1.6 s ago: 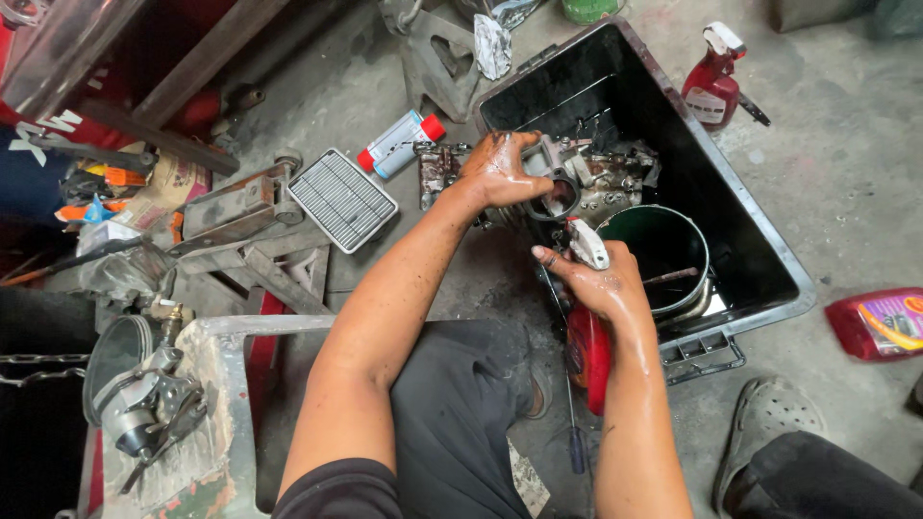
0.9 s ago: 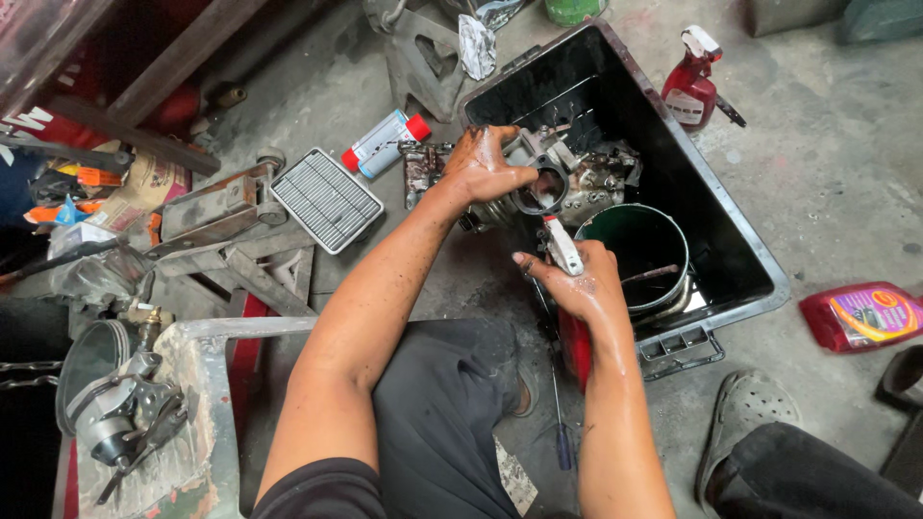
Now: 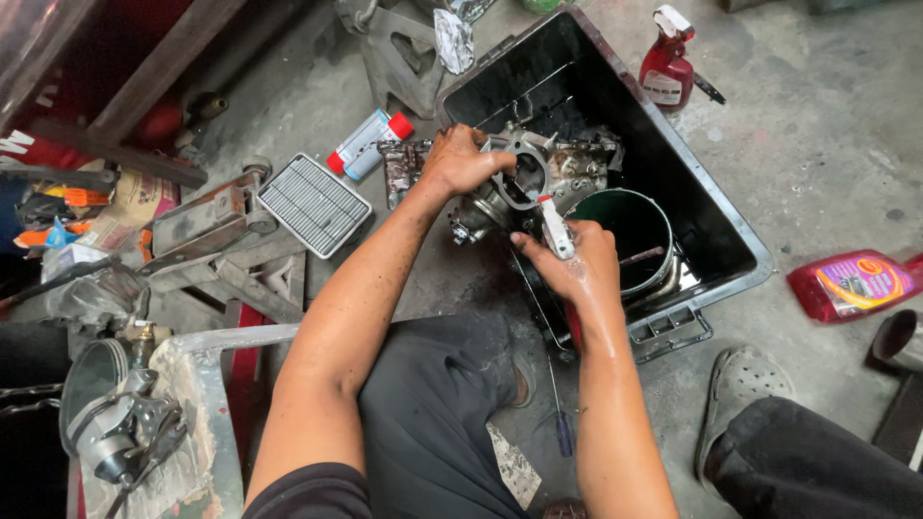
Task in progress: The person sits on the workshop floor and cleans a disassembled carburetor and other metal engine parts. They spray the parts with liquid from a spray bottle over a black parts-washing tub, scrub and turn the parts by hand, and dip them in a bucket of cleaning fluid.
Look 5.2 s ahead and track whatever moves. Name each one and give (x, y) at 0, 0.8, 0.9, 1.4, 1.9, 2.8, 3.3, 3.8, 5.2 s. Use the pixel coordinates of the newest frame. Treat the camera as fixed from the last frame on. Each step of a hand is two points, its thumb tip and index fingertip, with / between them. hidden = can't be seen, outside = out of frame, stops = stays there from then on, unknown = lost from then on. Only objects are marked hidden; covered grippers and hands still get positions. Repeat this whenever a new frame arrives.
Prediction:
metal carburetor body: (508, 180) (488, 194) (481, 197) (451, 186) (462, 190) (481, 192) (483, 186) (510, 158) (493, 201)
red spray bottle with white trigger head: (568, 288) (562, 289) (566, 300) (500, 313) (517, 310) (522, 314) (533, 313) (553, 306) (588, 355)
left hand: (511, 167)/(484, 152) (482, 170)/(481, 179) (473, 172)/(475, 176) (432, 158)/(442, 154) (447, 166)/(461, 165) (464, 176)/(482, 170) (481, 180)/(487, 137) (507, 192)/(498, 118) (481, 238)/(491, 172)
right hand: (515, 239)/(545, 243) (509, 254)/(535, 246) (505, 252)/(532, 254) (459, 238)/(477, 250) (475, 237)/(500, 256) (480, 242)/(505, 257) (480, 251)/(511, 266) (497, 243)/(527, 250) (520, 284)/(535, 258)

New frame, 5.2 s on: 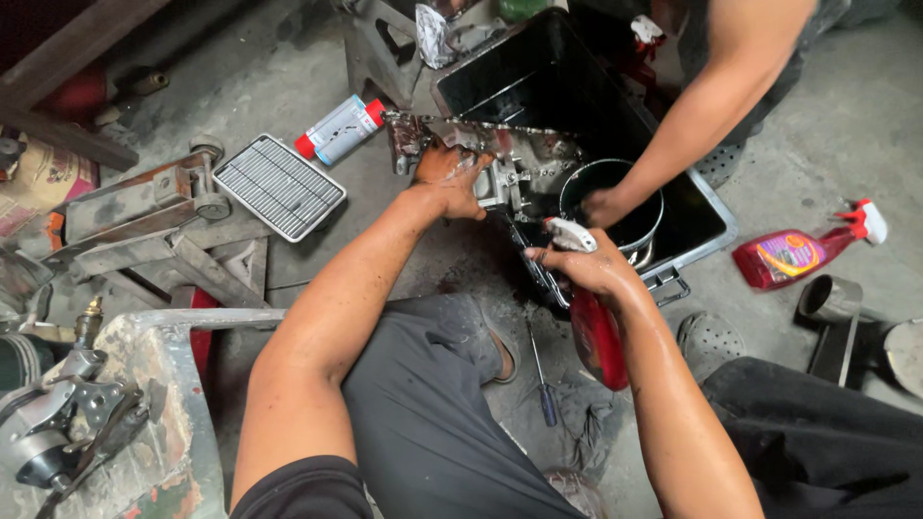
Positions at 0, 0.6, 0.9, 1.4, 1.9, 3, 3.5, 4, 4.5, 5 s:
metal carburetor body: (493, 182) (482, 213) (476, 220) (488, 221) (481, 222) (514, 220) (523, 223) (523, 230) (538, 205) (540, 192)
red spray bottle with white trigger head: (594, 317) (592, 309) (587, 309) (580, 317) (576, 316) (608, 315) (607, 318) (630, 320) (722, 340) (597, 336)
left hand: (481, 217)/(492, 154) (453, 229)/(496, 203) (459, 237)/(495, 230) (461, 253)/(495, 251) (458, 249)/(490, 246) (490, 235)/(513, 226) (499, 241)/(520, 232) (487, 244)/(524, 213) (531, 218)/(521, 157) (543, 194)/(511, 151)
right hand: (532, 253)/(541, 231) (519, 262)/(547, 264) (514, 269)/(531, 266) (509, 274)/(512, 263) (505, 264)/(524, 268) (544, 265)/(565, 263) (544, 271)/(564, 262) (556, 283)/(580, 267) (673, 294)/(685, 287) (550, 284)/(572, 290)

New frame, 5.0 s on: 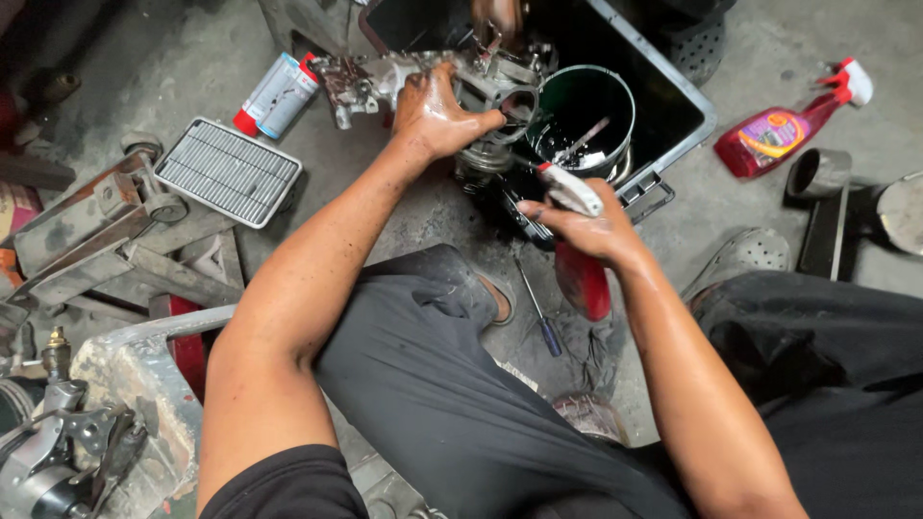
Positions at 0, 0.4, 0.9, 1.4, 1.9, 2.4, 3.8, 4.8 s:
metal carburetor body: (496, 115) (482, 130) (469, 112) (459, 108) (465, 124) (447, 121) (485, 165) (510, 155)
red spray bottle with white trigger head: (580, 259) (578, 263) (711, 233) (696, 222) (671, 226) stops
pink cleaning toothbrush: (583, 140) (583, 140) (583, 140) (583, 140) (583, 140) (583, 140) (621, 122) (606, 120)
left hand: (499, 116)/(456, 74) (487, 124)/(443, 100) (457, 112)/(421, 101) (451, 109)/(408, 81) (467, 118)/(426, 94) (440, 115)/(414, 93) (490, 165)/(456, 136) (519, 166)/(483, 131)
right hand: (524, 215)/(550, 216) (508, 227)/(543, 228) (663, 207)/(675, 199) (666, 216)/(690, 213) (669, 254)/(705, 273) (630, 253)/(668, 252) (654, 137)/(664, 122) (648, 131)/(626, 117)

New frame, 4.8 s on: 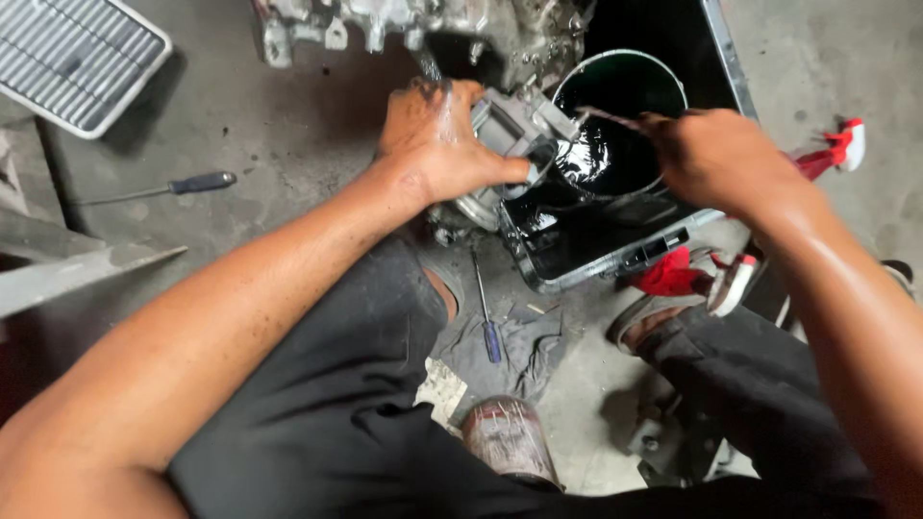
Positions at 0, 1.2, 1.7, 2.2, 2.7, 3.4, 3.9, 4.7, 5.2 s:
metal carburetor body: (508, 147) (517, 130) (512, 124) (516, 139) (512, 144) (515, 145) (518, 146) (522, 148) (524, 158)
pink cleaning toothbrush: (623, 121) (654, 190) (688, 151) (650, 191) (640, 198) (569, 196) (580, 178) (578, 179) (569, 199)
left hand: (521, 172)/(476, 95) (520, 150)/(481, 81) (505, 154)/(485, 48) (512, 161)/(492, 64) (528, 166)/(509, 82) (532, 165)/(517, 94) unknown
right hand: (668, 156)/(645, 125) (682, 237)/(676, 191) (681, 235)/(681, 207) (662, 250)/(674, 247) (662, 264)/(657, 234) (613, 243)/(599, 211) (626, 259)/(595, 201) (621, 269)/(596, 206) (622, 276)/(596, 211)

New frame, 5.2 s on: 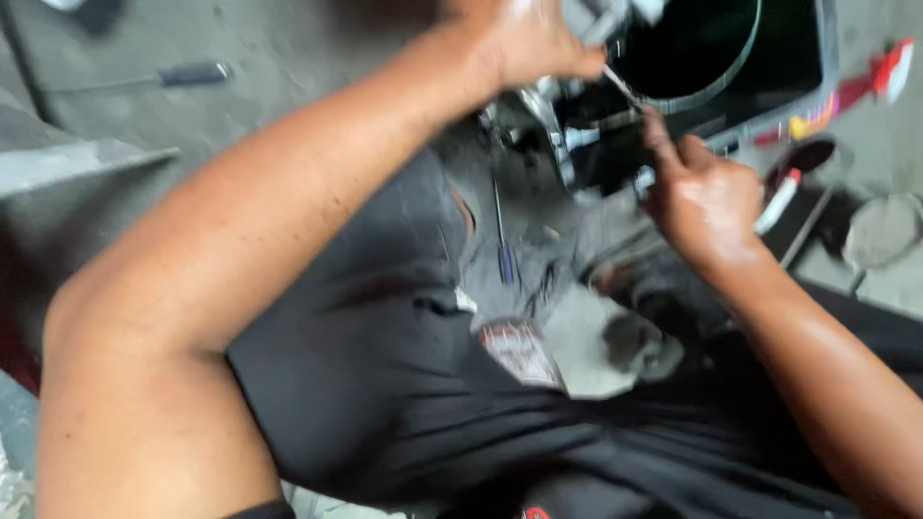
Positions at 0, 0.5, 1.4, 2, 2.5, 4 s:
metal carburetor body: (584, 29) (601, 13) (596, 3) (585, 9) (581, 7) (577, 25)
pink cleaning toothbrush: (623, 88) (629, 96) (621, 88) (623, 70) (623, 54) (618, 72)
left hand: (594, 60)/(563, 6) (595, 69)/outside (591, 56)/outside (593, 63)/outside (594, 58)/outside (599, 46)/outside
right hand: (669, 180)/(655, 101) (659, 168)/(641, 79) (659, 161)/(649, 80) (637, 110)/(656, 92) (639, 101)/(640, 66) (643, 125)/(644, 106)

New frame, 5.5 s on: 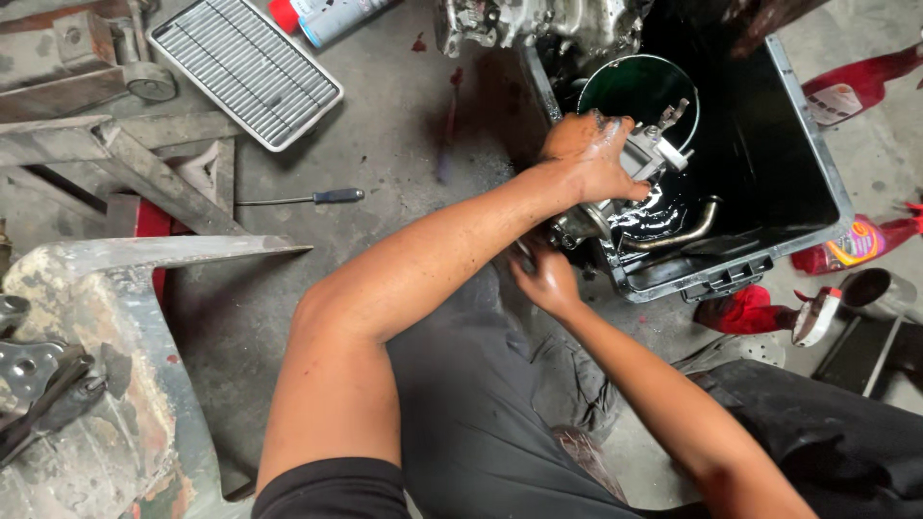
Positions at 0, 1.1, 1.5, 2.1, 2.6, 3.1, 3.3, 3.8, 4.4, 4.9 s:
metal carburetor body: (635, 166) (615, 169) (621, 166) (626, 168) (625, 165) (616, 159) (612, 161) (611, 172) (609, 175) (606, 180)
pink cleaning toothbrush: hidden hidden hidden (666, 216) (664, 195) (645, 204) (644, 199) (641, 213) (638, 208) (636, 201)
left hand: (642, 196)/(625, 125) (622, 192)/(607, 131) (629, 196)/(614, 129) (634, 198)/(616, 133) (635, 194)/(617, 128) (629, 191)/(611, 123) (644, 189)/(626, 101) (623, 202)/(607, 135) stops
right hand: (513, 262)/(523, 248) (679, 236)/(688, 223) (671, 247)/(682, 233) (683, 242)/(686, 222) (672, 251)/(682, 230) (661, 225)/(665, 222) (659, 215)/(661, 216) (658, 236)/(662, 233) (657, 238)/(660, 236) (649, 243)/(656, 236)

